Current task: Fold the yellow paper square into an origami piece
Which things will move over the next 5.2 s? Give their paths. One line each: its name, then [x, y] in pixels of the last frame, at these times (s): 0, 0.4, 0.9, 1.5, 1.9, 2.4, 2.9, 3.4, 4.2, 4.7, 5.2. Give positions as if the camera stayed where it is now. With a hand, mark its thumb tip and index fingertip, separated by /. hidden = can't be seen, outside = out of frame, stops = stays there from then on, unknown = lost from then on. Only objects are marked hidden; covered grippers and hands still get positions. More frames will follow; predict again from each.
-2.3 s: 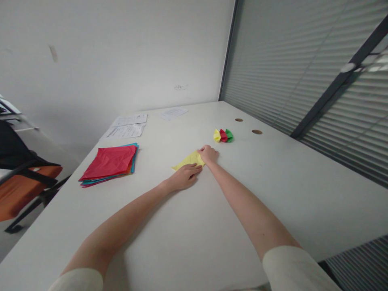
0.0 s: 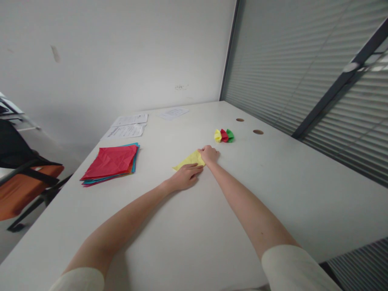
left hand: [195, 176]/[205, 171] [195, 177]/[206, 171] [195, 176]/[204, 169] [202, 179]/[202, 170] [202, 179]/[203, 171] [201, 179]/[203, 173] [200, 178]/[202, 176] [200, 178]/[201, 177] [200, 174]/[201, 175] [200, 167]/[203, 169] [204, 171]/[202, 168]
right hand: [199, 150]/[202, 152] [199, 150]/[201, 151] [199, 150]/[201, 151] [200, 147]/[204, 149] [200, 165]/[196, 163] [200, 166]/[199, 161] [200, 167]/[199, 159] [199, 167]/[199, 158] [202, 164]/[199, 158] stops

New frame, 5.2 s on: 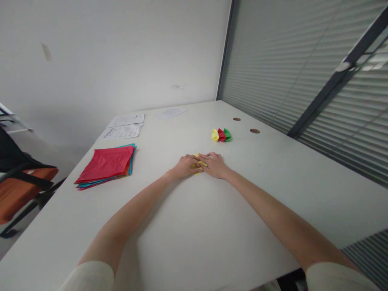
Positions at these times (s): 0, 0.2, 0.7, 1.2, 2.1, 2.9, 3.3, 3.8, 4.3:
yellow paper sheet: [198, 163] [199, 163] [201, 165] [200, 164] [201, 164] [200, 162] [200, 162] [202, 146] [207, 169]
left hand: [202, 171]/[200, 168] [202, 171]/[201, 163] [202, 172]/[201, 165] [202, 172]/[201, 165] [201, 173]/[202, 163] [201, 172]/[201, 161] [203, 172]/[200, 163] [197, 142]/[198, 143] [196, 171]/[203, 165]
right hand: [201, 165]/[196, 159] [200, 166]/[197, 159] [202, 159]/[198, 158] [205, 167]/[199, 166] [209, 172]/[206, 166] [208, 167]/[203, 169] [206, 165]/[204, 167] [209, 142]/[218, 128] [206, 165]/[205, 153]

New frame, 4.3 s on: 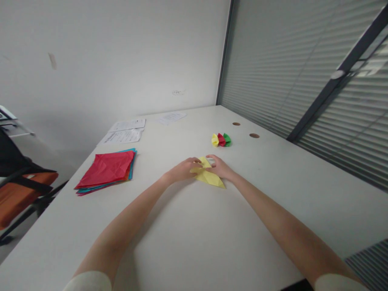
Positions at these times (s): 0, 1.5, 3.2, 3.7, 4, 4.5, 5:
yellow paper sheet: [207, 174] [205, 168] [202, 168] stops
right hand: [206, 170]/[205, 158] [208, 162]/[209, 167] [206, 160]/[207, 161] stops

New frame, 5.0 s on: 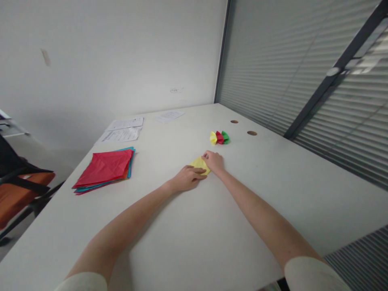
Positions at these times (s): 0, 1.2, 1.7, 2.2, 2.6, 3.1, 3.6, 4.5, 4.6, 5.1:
left hand: [198, 179]/[208, 179] [200, 180]/[205, 181] [197, 180]/[206, 180] [197, 179]/[201, 182] stops

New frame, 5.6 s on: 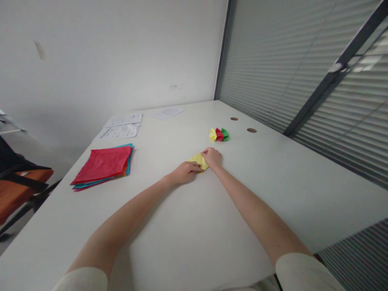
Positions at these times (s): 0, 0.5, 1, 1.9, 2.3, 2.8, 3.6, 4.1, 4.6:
left hand: [195, 172]/[204, 173] [201, 171]/[201, 173] [202, 169]/[203, 165] [202, 169]/[202, 165] [203, 170]/[203, 165] [203, 170]/[203, 165] [202, 170]/[203, 163] [202, 171]/[203, 165] [201, 174]/[200, 164]
right hand: [203, 153]/[203, 154] [202, 153]/[203, 154] [202, 153]/[203, 154] [203, 153]/[203, 154] [203, 153]/[203, 154] [202, 153]/[203, 154] [203, 177]/[201, 170] [208, 170]/[207, 166] [208, 174]/[206, 168]

